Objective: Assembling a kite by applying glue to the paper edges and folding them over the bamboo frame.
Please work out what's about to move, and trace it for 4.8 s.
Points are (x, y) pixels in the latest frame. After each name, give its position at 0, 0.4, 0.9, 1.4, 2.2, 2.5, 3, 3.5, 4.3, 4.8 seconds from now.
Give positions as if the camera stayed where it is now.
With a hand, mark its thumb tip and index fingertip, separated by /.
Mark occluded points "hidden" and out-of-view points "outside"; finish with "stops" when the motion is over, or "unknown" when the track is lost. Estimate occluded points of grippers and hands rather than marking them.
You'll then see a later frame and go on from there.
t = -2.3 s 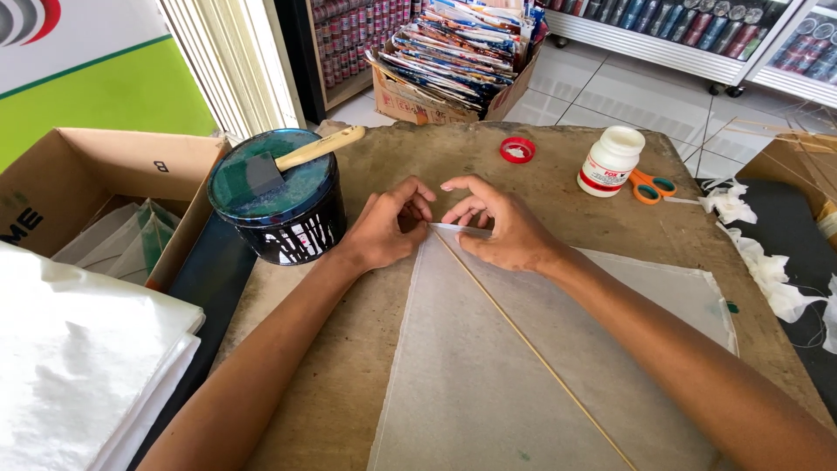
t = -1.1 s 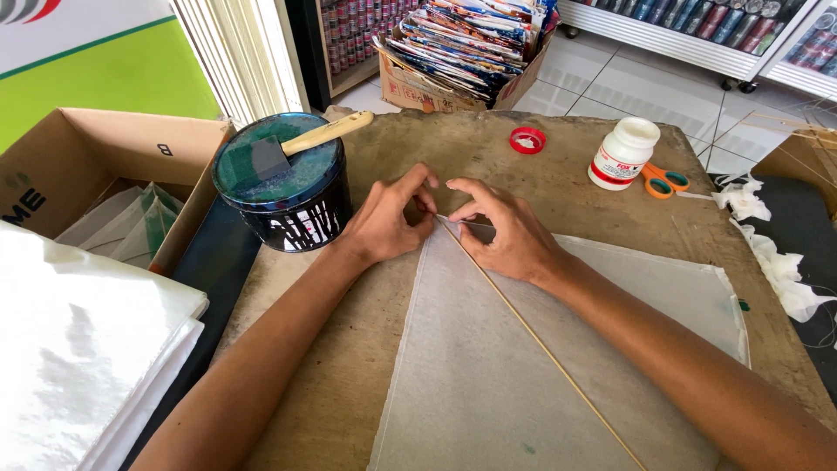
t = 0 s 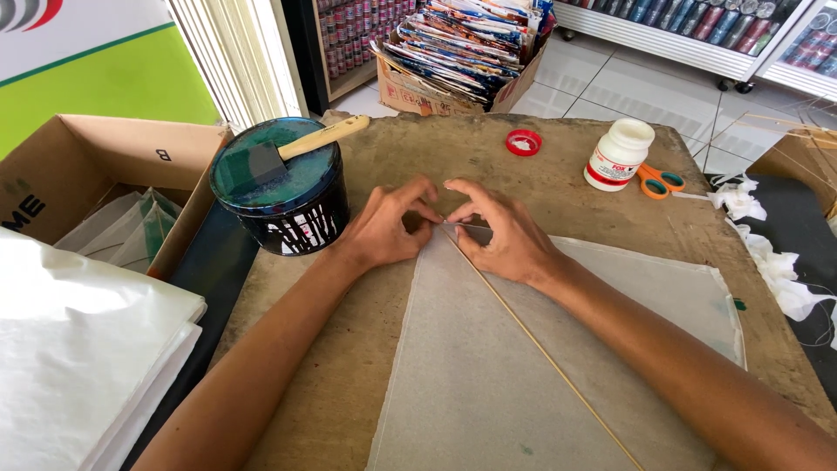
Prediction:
white paper kite with bamboo frame: (560, 366) (561, 370) (564, 378) stops
left hand: (429, 227)/(437, 202) (439, 231)/(439, 200) (444, 235)/(453, 197) (454, 245)/(490, 215) (454, 241)/(484, 215) (455, 243)/(485, 222) (446, 250)/(476, 221) (446, 255)/(476, 212) (567, 263)/(586, 231) (562, 260)/(580, 238)
right hand: (459, 235)/(447, 187) (477, 227)/(463, 169) (526, 243)/(514, 177) (538, 247)/(525, 194) (540, 246)/(527, 210) (543, 248)/(531, 210) (556, 253)/(532, 210) (557, 252)/(533, 207) (649, 271)/(642, 211) (655, 269)/(645, 220)

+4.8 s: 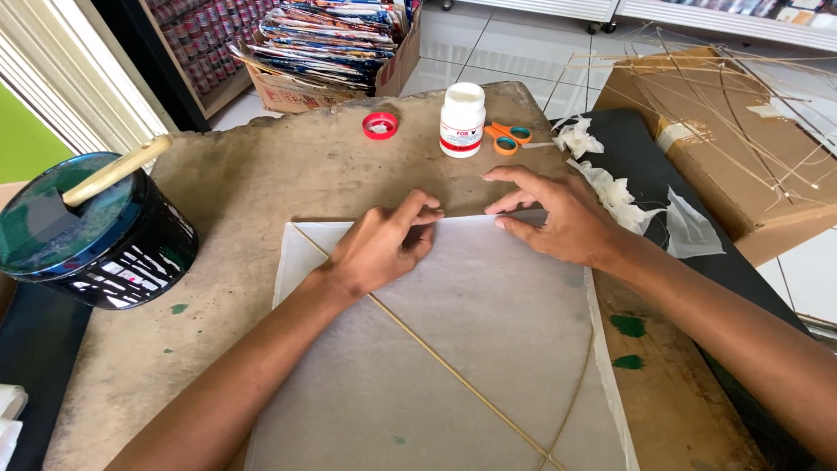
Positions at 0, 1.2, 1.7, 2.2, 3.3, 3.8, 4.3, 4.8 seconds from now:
left hand: (423, 235)/(433, 210) (413, 236)/(435, 215) (408, 242)/(432, 217) (388, 250)/(406, 218) (462, 258)/(488, 220) (502, 257)/(535, 226) (537, 260)/(574, 224) (537, 261)/(580, 227)
right hand: (504, 222)/(482, 178) (510, 224)/(485, 191) (509, 225)/(483, 192) (500, 228)/(462, 181) (578, 236)/(536, 178) (608, 243)/(579, 180) (604, 238)/(574, 185) (603, 240)/(575, 189)

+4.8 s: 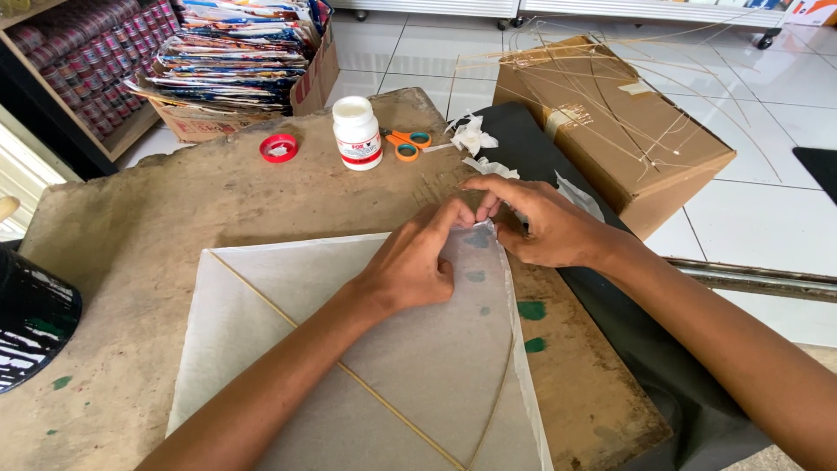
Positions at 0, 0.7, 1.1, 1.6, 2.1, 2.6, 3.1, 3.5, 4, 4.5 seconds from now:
white paper kite with bamboo frame: (360, 373) (361, 376) (361, 376) (360, 375) (360, 378) (362, 378) (366, 377) (363, 383) (372, 384) (395, 390)
left hand: (438, 262)/(471, 223) (438, 261)/(476, 225) (437, 258)/(475, 224) (438, 262)/(473, 227) (438, 266)/(468, 215) (427, 265)/(458, 209) (376, 246)/(380, 192) (264, 249)/(252, 212) (282, 242)/(275, 192) (394, 327)/(351, 256)
right hand: (499, 232)/(464, 187) (506, 234)/(467, 187) (514, 235)/(467, 183) (525, 231)/(477, 177) (515, 233)/(476, 176) (509, 235)/(466, 185) (488, 250)/(459, 191) (462, 254)/(434, 214) (441, 286)/(407, 244) (431, 284)/(398, 233)

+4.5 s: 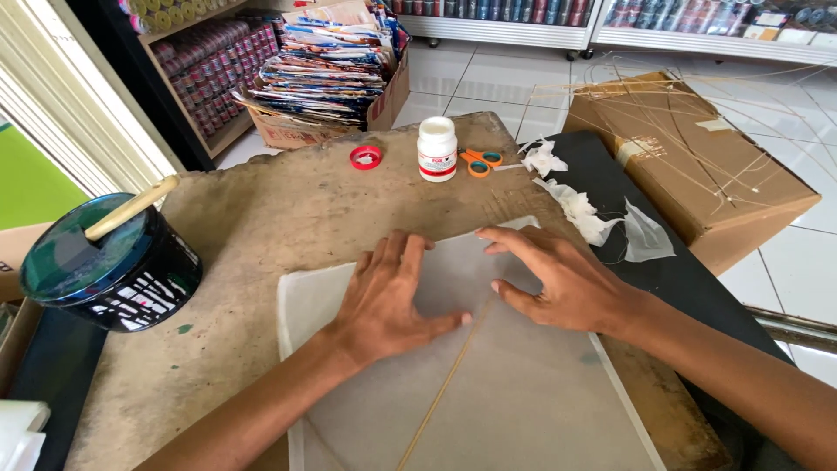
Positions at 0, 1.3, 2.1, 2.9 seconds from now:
white paper kite with bamboo frame: (458, 373) (457, 383) (430, 358) (466, 331)
left hand: (462, 317)/(428, 251) (339, 280)/(335, 241) (392, 201)/(408, 176) (465, 170)/(483, 146)
right hand: (499, 283)/(475, 233) (516, 256)/(490, 212) (508, 239)/(488, 202) (515, 207)/(518, 171)

